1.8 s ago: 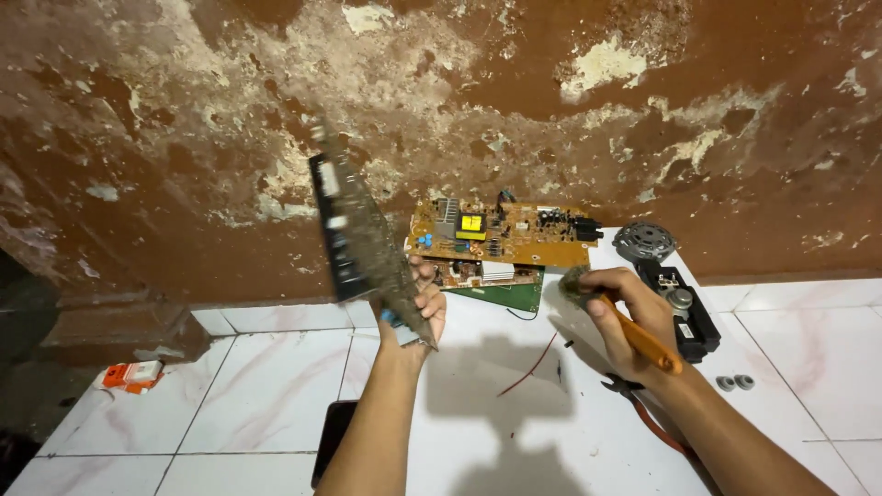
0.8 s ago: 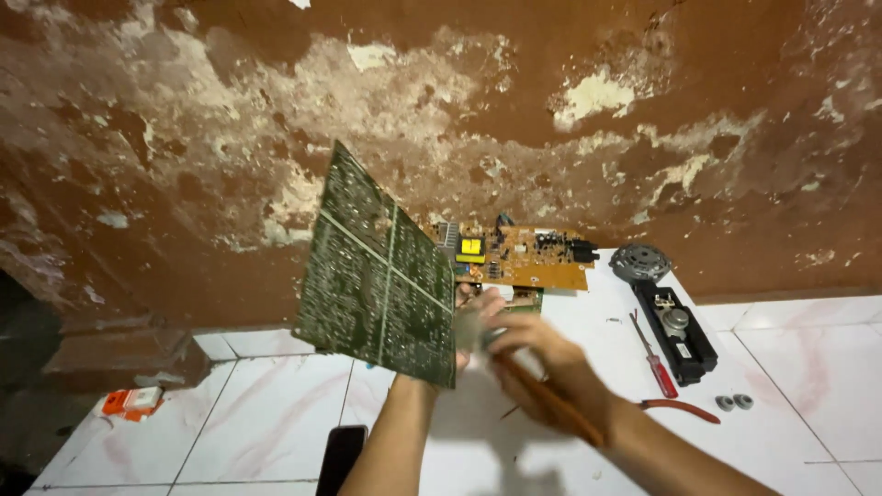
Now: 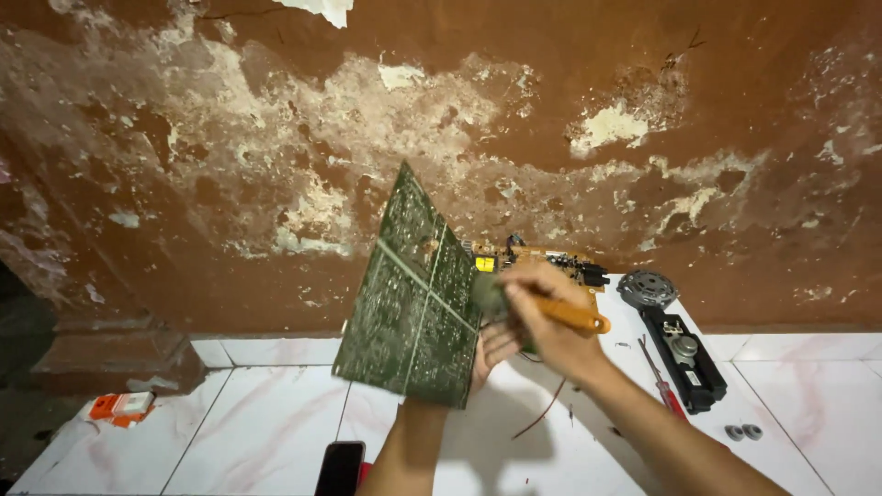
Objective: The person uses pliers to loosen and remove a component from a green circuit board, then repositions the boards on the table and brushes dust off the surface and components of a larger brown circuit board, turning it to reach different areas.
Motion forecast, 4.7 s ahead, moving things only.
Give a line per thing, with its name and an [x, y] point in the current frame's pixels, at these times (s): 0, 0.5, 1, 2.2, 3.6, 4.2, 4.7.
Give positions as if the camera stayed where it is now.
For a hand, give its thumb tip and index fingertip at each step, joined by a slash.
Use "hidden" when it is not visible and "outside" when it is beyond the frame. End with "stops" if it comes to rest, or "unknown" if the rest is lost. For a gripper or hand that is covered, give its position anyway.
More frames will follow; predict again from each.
large brown circuit board with black heatsink: [411, 296] [421, 290] [528, 295] [526, 314] [536, 328] [538, 318] [530, 307]
orange-handled paintbrush: [542, 306] [621, 332] [683, 319] [654, 315] [658, 326] [661, 324] [588, 361]
left hand: [468, 322]/[495, 310] [449, 307]/[476, 292] [448, 304]/[443, 291] [478, 319]/[443, 294] [483, 339]/[428, 291] [488, 322]/[439, 293] [490, 314]/[435, 278]
right hand: [501, 306]/[491, 303] [604, 304]/[591, 330] [670, 296]/[633, 313] [630, 303]/[626, 324] [632, 309]/[656, 284] [632, 302]/[654, 279] [573, 355]/[600, 358]

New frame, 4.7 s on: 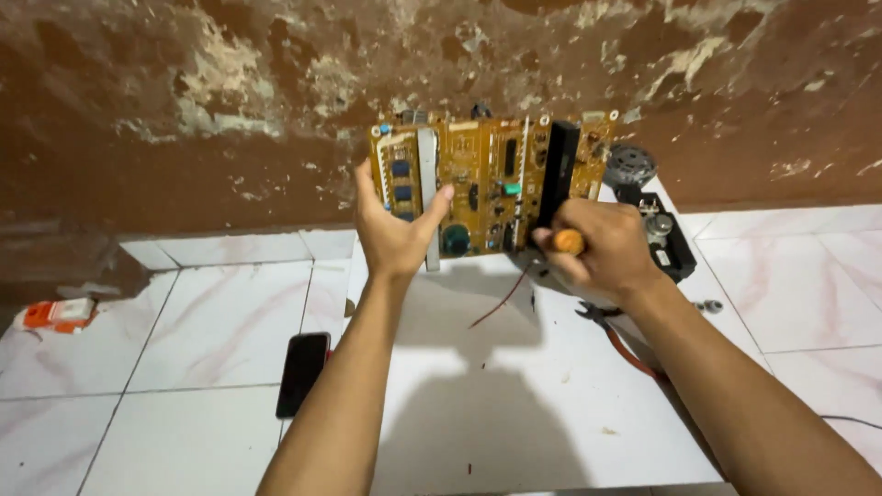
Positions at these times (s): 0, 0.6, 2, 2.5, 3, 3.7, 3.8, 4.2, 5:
orange-handled paintbrush: [554, 244] [518, 279] [502, 295] [492, 306] [506, 272] [504, 271] [518, 267] [509, 259] [504, 264]
right hand: [538, 238]/[568, 240] [474, 284]/[488, 271] [468, 275]/[452, 262] [465, 288]/[439, 282] [482, 256]/[468, 246] [476, 254]/[456, 238] [501, 264]/[483, 246] [491, 256]/[477, 237] [477, 253]/[462, 236]

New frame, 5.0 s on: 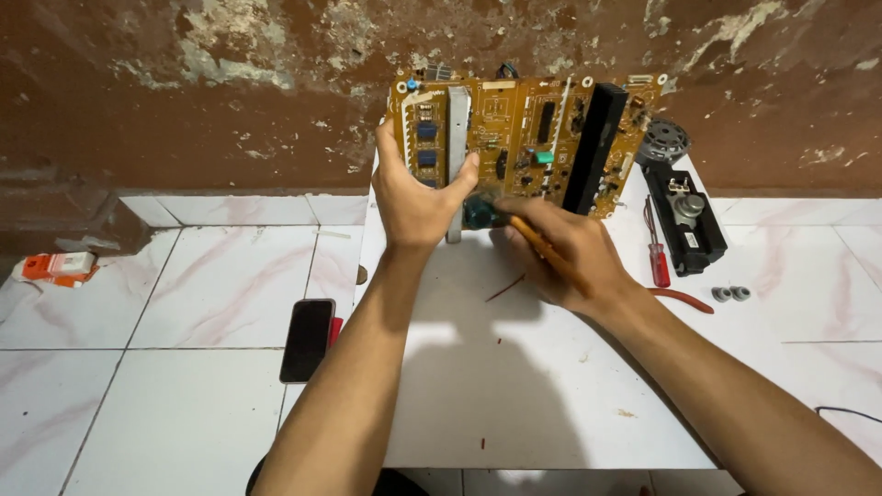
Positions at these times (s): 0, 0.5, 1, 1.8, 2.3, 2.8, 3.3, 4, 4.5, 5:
orange-handled paintbrush: [532, 238] [549, 237] [540, 235] [539, 230] [542, 237] [550, 239] [544, 240] [541, 242] [563, 257] [533, 267]
right hand: [503, 225]/[488, 206] [517, 222]/[505, 203] [513, 228]/[502, 202] [507, 215]/[495, 193] [501, 220]/[493, 197] [504, 221]/[497, 196] [504, 225]/[498, 202] [504, 229]/[496, 216] [518, 235]/[508, 232] [495, 242]/[479, 245]

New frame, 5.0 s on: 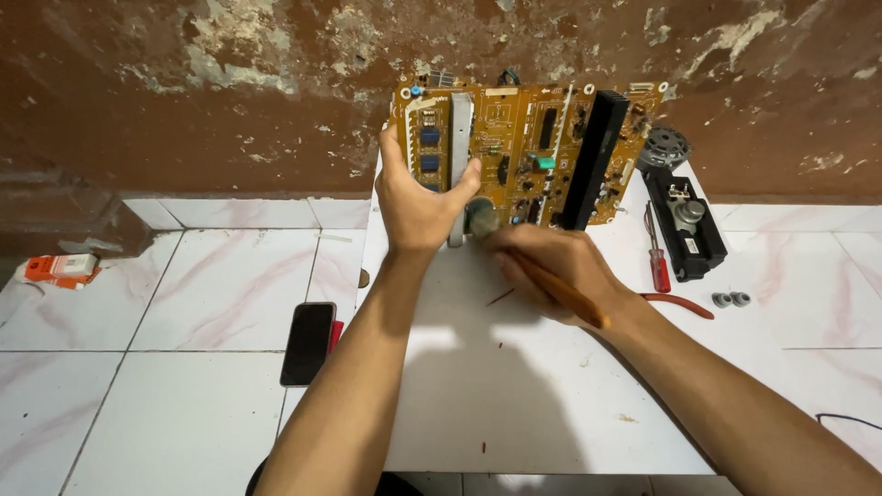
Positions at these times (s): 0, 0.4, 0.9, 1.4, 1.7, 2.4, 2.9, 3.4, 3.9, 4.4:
orange-handled paintbrush: [535, 271] [533, 273] [554, 259] [545, 245] [543, 242] [556, 244] [539, 257] [531, 262] [534, 264] [528, 272]
right hand: [497, 247]/[480, 249] [496, 256]/[478, 256] [513, 233]/[503, 225] [516, 235]/[518, 210] [510, 233]/[512, 209] [521, 221]/[517, 197] [507, 237]/[499, 230] [502, 238]/[500, 233] [501, 237]/[502, 231] [496, 248]/[494, 234]

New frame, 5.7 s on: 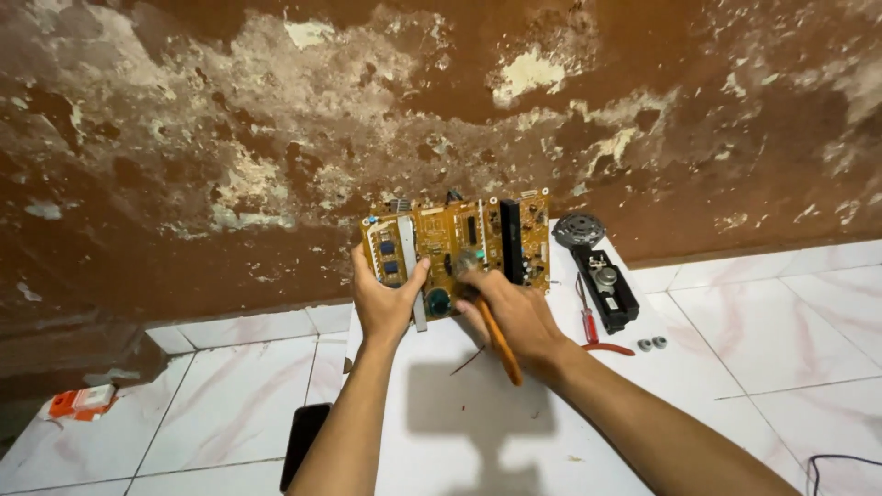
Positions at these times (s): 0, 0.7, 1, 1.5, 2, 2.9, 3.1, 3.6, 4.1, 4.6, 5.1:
orange-handled paintbrush: [485, 317] [482, 344] [485, 356] [484, 357] [495, 316] [491, 316] [496, 311] [493, 383] [511, 393] stops
left hand: [423, 270]/[376, 248] [432, 270]/[381, 244] [431, 266]/[378, 238] [430, 261]/[384, 236] [426, 263]/[382, 241] [430, 261]/[393, 242] [430, 260]/[390, 242] [431, 266]/[376, 248] [436, 273]/[381, 248] [302, 404]/[289, 421] [338, 431]/[291, 417]
right hand: [455, 308]/[455, 280] [449, 339]/[448, 317] [448, 352]/[450, 327] [447, 353]/[448, 325] [472, 299]/[472, 280] [480, 296]/[457, 259] [471, 305]/[481, 320] [478, 388]/[497, 379] [509, 240]/[556, 207] stops

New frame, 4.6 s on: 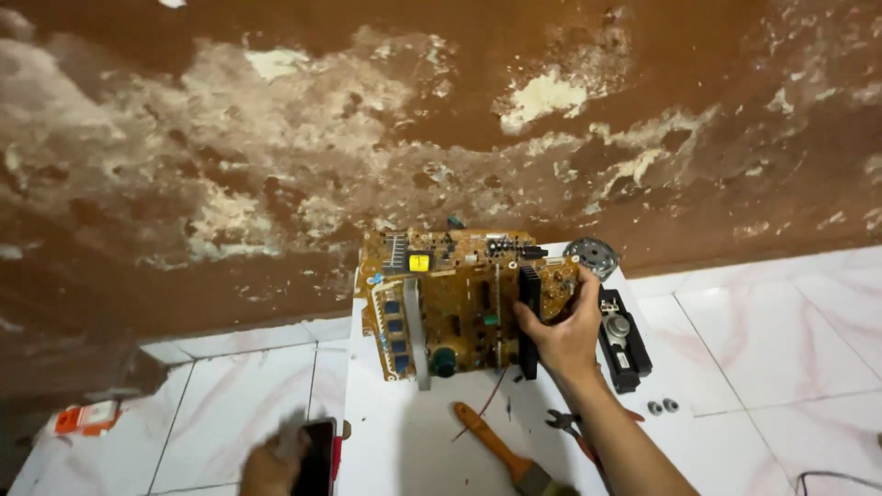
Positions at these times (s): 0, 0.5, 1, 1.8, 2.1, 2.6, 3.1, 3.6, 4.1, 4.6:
left hand: [306, 431]/[294, 442] [342, 446]/[296, 431] [344, 443]/[306, 438] [342, 457]/[299, 443] [334, 467]/[302, 447] [321, 437]/[268, 430] [397, 326]/[360, 293] [438, 346]/[369, 312] [436, 345]/[375, 314] [435, 345]/[376, 315]
right hand: [515, 302]/[564, 266] [520, 304]/[569, 264] [523, 302]/[571, 264] [524, 303]/[574, 265] [524, 302]/[578, 263] [523, 308]/[579, 266] [518, 310]/[581, 265] [520, 318]/[585, 269] [523, 317]/[589, 270] [543, 328]/[617, 267]

